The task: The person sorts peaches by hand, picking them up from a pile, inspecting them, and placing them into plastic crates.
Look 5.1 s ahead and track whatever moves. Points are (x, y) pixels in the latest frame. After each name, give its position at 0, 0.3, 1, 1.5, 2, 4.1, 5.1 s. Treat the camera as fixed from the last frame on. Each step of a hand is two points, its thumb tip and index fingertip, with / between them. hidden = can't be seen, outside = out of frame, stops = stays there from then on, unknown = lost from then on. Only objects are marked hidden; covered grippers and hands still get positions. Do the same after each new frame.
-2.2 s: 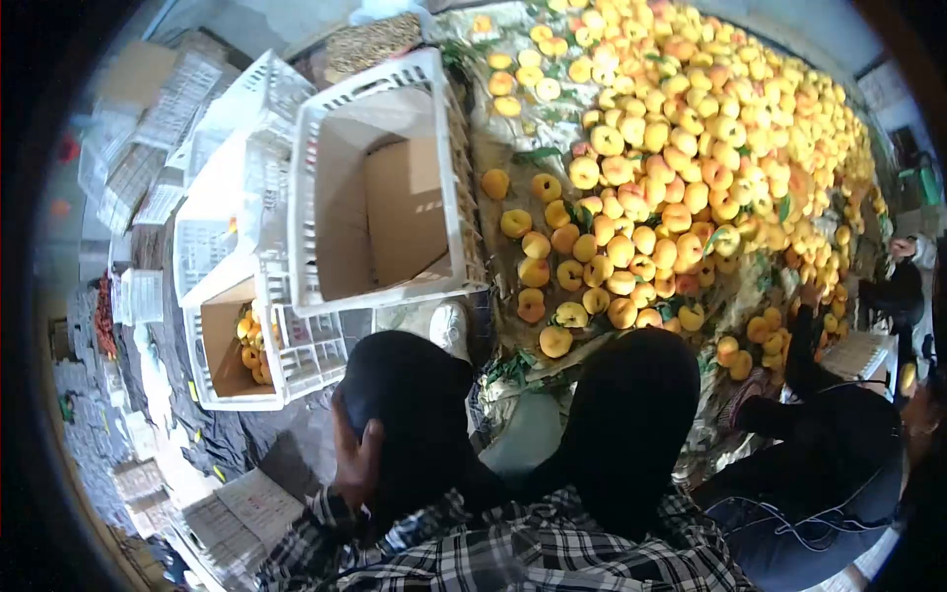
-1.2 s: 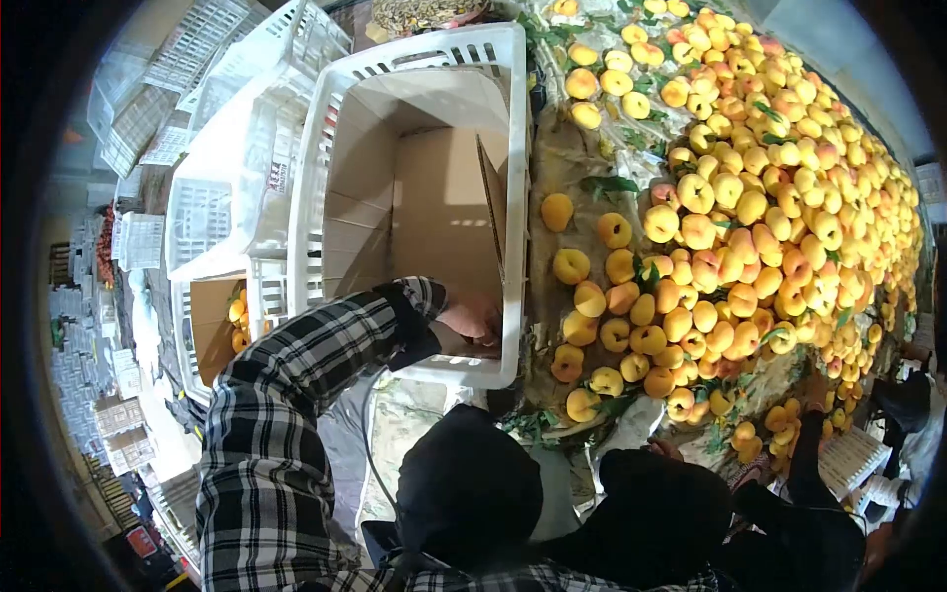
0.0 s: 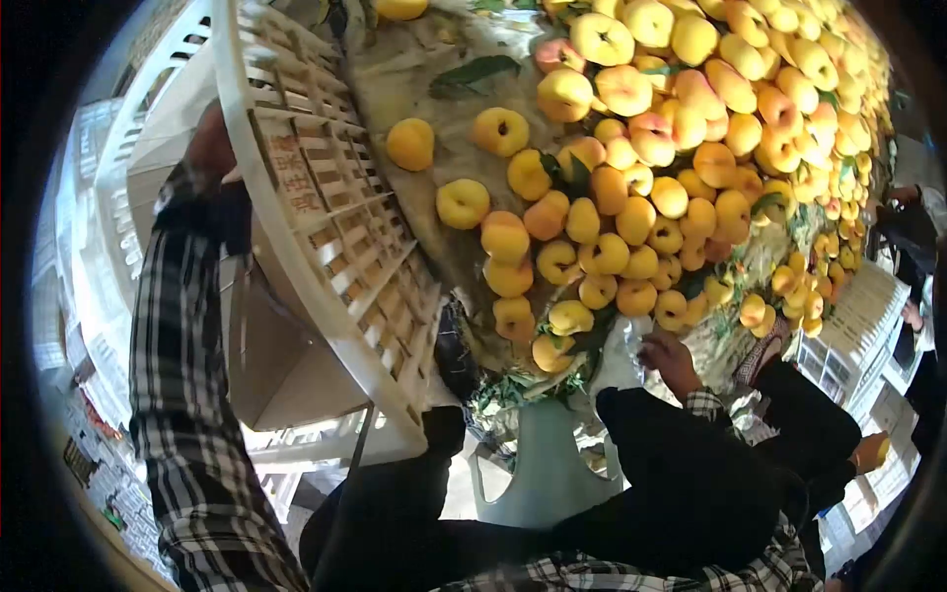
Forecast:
brown cardboard liner: (244, 274) (202, 254) stops
yellow peach: (500, 132) (500, 132) (533, 136) (559, 141) (547, 145) hidden hidden
yellow peach: hidden hidden hidden hidden hidden (605, 36) (617, 91)
left hand: (249, 85)/(266, 67) (287, 347)/(311, 339) (587, 102)/(586, 101) (567, 110)/(583, 130) (601, 131)/(597, 134) (123, 435)/(113, 421) (567, 109)/(558, 102)
right hand: (650, 346)/(644, 340) (671, 316)/(665, 306) (507, 146)/(498, 129) (621, 131)/(575, 123) (660, 169)/(666, 129) (607, 63)/(604, 26) (646, 92)/(577, 61)

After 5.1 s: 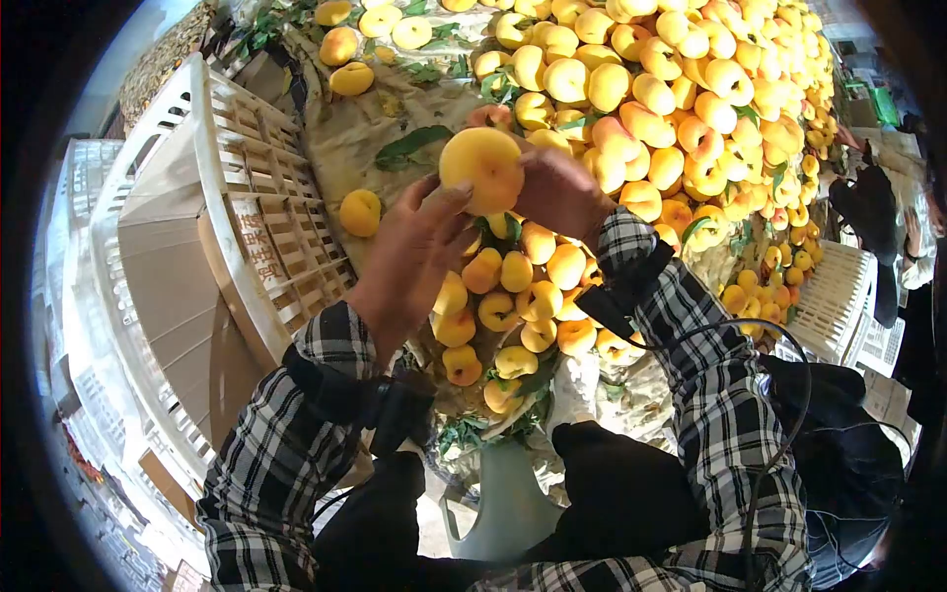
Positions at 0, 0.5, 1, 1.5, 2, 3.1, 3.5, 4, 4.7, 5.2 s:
yellow peach: (482, 169) (449, 198) (180, 275) hidden hidden (288, 364) (288, 364) (288, 364) hidden hidden
yellow peach with a leaf: (406, 265) (406, 265) (406, 265) (390, 251) (381, 239) (283, 291) (279, 300) (274, 314) hidden hidden
yellow peach: (451, 236) (451, 236) (451, 236) (451, 236) hidden (416, 293) (350, 259) (234, 369) hidden hidden
yellow peach: (450, 293) (450, 293) (450, 293) (450, 293) (450, 293) (450, 293) (450, 293) (441, 288) (339, 261) (362, 237)
orange-blushed peach: (481, 271) (481, 271) (481, 271) (481, 271) (481, 271) (481, 271) (481, 271) (481, 271) (481, 271) (450, 260)
left hand: (459, 184)/(461, 176) (453, 187)/(458, 189) (158, 286)/(179, 267) (242, 279)/(241, 265) (320, 288)/(287, 228) (283, 298)/(277, 283) (230, 276)/(229, 255) (220, 350)/(247, 332) (308, 356)/(302, 260) (319, 293)/(348, 243)
right hand: (528, 157)/(476, 137) (467, 152)/(460, 135) (429, 205)/(430, 185) (392, 256)/(388, 245) (404, 182)/(365, 223) (415, 294)/(411, 274) (340, 255)/(349, 224) (423, 310)/(409, 276) (324, 255)/(321, 211) (440, 256)/(436, 227)

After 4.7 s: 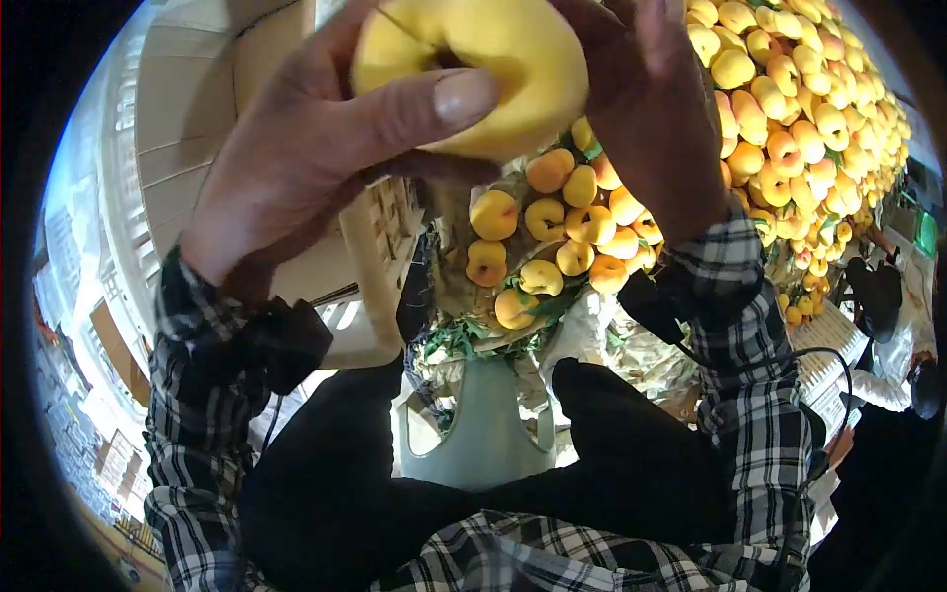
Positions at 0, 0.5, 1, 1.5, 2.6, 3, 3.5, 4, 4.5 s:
yellow peach: (471, 74) (504, 63) (120, 116) hidden hidden hidden hidden hidden hidden
orange-blushed peach: (549, 170) (545, 142) (207, 88) hidden hidden hidden hidden hidden hidden
yellow peach: hidden hidden (616, 166) (624, 155) (597, 131) (244, 88) (210, 112) hidden hidden
yellow peach: hidden hidden hidden hidden (669, 111) (284, 123) (259, 127) hidden hidden
yellow peach: hidden hidden hidden hidden hidden hidden (631, 199) (637, 189) (646, 222)
left hand: (493, 120)/(471, 30) (532, 57)/(535, 45) (100, 125)/(166, 70) (235, 58)/(234, 30) (616, 119)/(597, 100) (322, 25)/(364, 16) (175, 118)/(234, 93) (238, 88)/(251, 81) (676, 240)/(639, 196)
right hand: (562, 23)/outside (549, 130)/(547, 103) (626, 156)/(638, 144) (643, 145)/(623, 132) (626, 137)/(594, 114) (639, 214)/(618, 190) (617, 213)/(629, 177) (660, 179)/(626, 176) (678, 242)/(659, 200)

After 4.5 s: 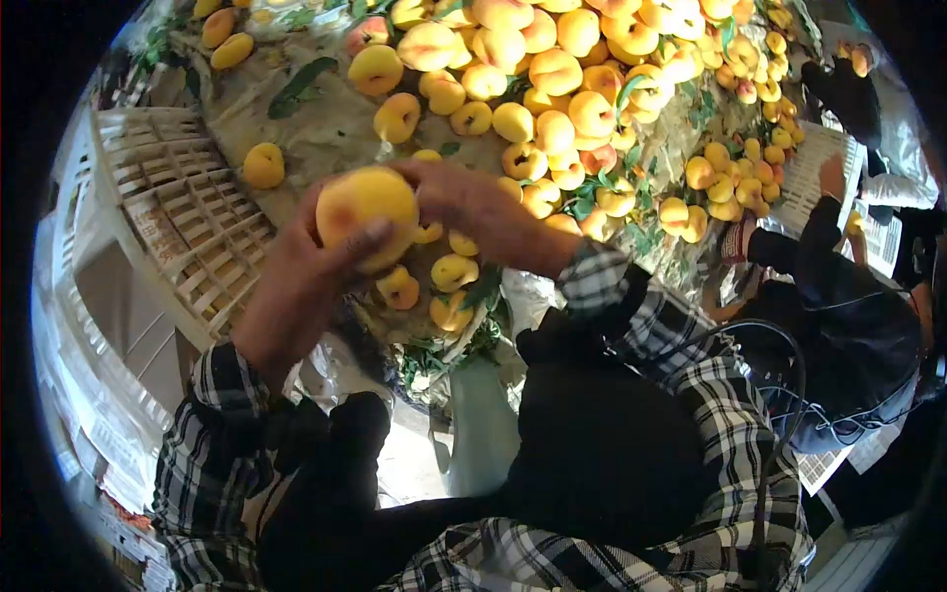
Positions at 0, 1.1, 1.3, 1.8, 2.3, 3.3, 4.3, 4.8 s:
yellow peach: (367, 216) (146, 288) (95, 411) hidden hidden hidden hidden hidden
yellow peach: hidden (237, 221) (119, 351) hidden hidden hidden hidden hidden
yellow peach: hidden hidden hidden hidden (462, 142) (389, 185) (288, 172) (185, 356)
yellow peach: hidden hidden hidden hidden hidden (468, 103) (344, 193) (209, 375)
left hand: (379, 219)/(375, 187) (147, 281)/(155, 198) (97, 364)/(101, 319) (109, 343)/(92, 312) (364, 166)/(403, 178) (382, 155)/(401, 163) (246, 157)/(305, 131) (175, 359)/(170, 340)
right hand: (406, 209)/(396, 172) (556, 119)/(567, 91) (555, 142)/(558, 112) (498, 139)/(516, 101) (471, 167)/(469, 114) (466, 121)/(479, 81) (444, 101)/(452, 71) (458, 105)/(449, 92)

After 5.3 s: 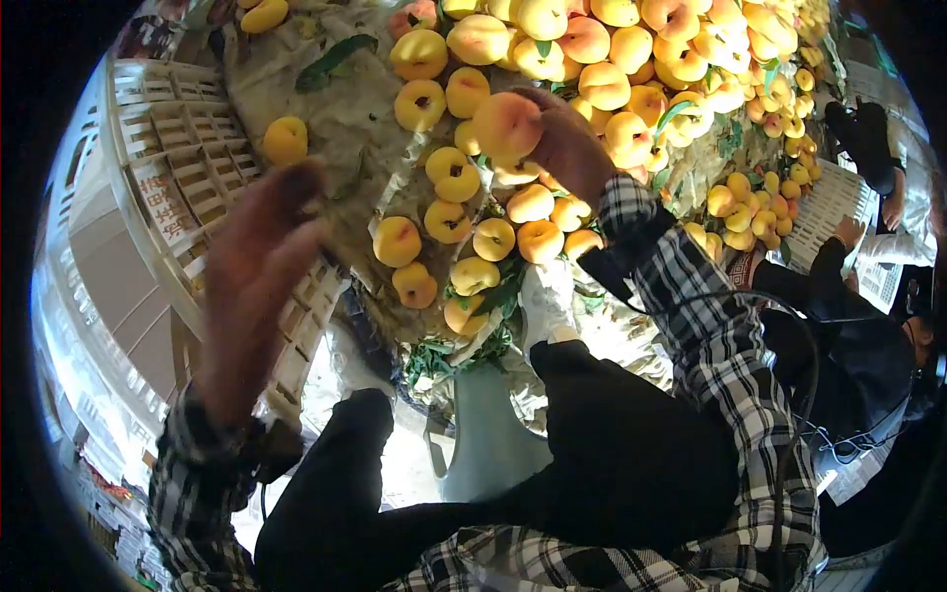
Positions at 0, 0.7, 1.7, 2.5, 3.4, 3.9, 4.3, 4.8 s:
red-blushed peach: (506, 126) (422, 172) (363, 127) hidden hidden hidden hidden hidden
yellow peach: hidden (520, 79) (417, 157) hidden hidden hidden hidden hidden
yellow peach: hidden hidden (576, 91) (481, 176) (279, 176) (143, 245) (130, 347) hidden
yellow peach with a red spot: (395, 241) (395, 241) (395, 241) (395, 241) (379, 195) (249, 215) (171, 336) hidden
yellow peach: (468, 314) (468, 314) (468, 314) (468, 314) (468, 314) (468, 314) (456, 308) (438, 298)
left hand: (312, 232)/(304, 169) (427, 158)/(426, 146) (313, 111)/(382, 102) (142, 333)/(121, 314) (248, 180)/(269, 152) (162, 244)/(208, 181) (123, 358)/(139, 326) (133, 318)/(138, 295)
right hand: (537, 112)/(511, 96) (495, 85)/(527, 45) (562, 105)/(586, 65) (499, 149)/(473, 150) (373, 228)/(379, 179) (456, 311)/(445, 302) (464, 322)/(451, 316) (451, 326)/(423, 267)

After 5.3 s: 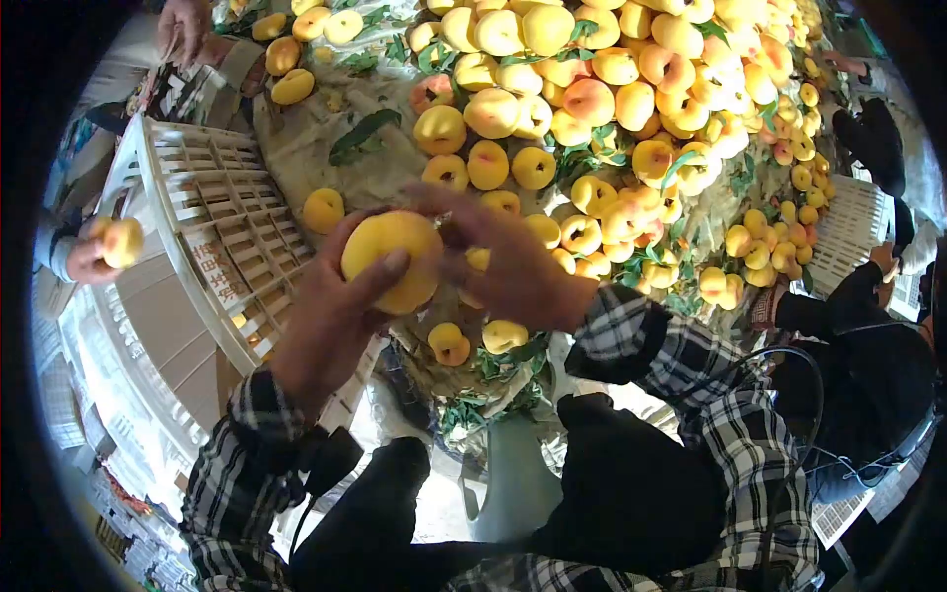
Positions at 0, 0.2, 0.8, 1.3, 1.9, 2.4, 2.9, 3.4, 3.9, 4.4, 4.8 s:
yellow peach: (392, 260) (398, 227) (372, 190) (366, 185) (404, 216) (385, 400) (314, 559) (337, 441) (170, 502) (165, 331) hidden
yellow peach: (491, 112) (491, 112) (447, 154) (414, 201) (458, 239) (463, 434) (376, 577) (394, 430) (197, 515) (194, 326) hidden
yellow peach: (547, 30) (547, 30) (547, 30) (543, 35) (521, 256) (543, 416) (505, 459) (435, 319) (230, 446) (191, 290) hidden
left hand: (401, 251)/(392, 215) (402, 209)/(403, 202) (333, 176)/(377, 167) (324, 173)/(384, 165) (361, 197)/(428, 189) (352, 403)/(407, 354) outside/(381, 560) (290, 471)/(339, 389) (168, 491)/(190, 468) (159, 328)/(175, 303) (144, 320)/(150, 297)
right hand: (423, 287)/(413, 200) (478, 143)/(484, 110) (431, 179)/(456, 123) (551, 47)/(534, 7) (531, 284)/(492, 244) (578, 453)/(514, 410) (536, 488)/(485, 453) (431, 360)/(425, 296) (350, 503)/(245, 372) (549, 186)/(550, 147) (622, 72)/(613, 48)

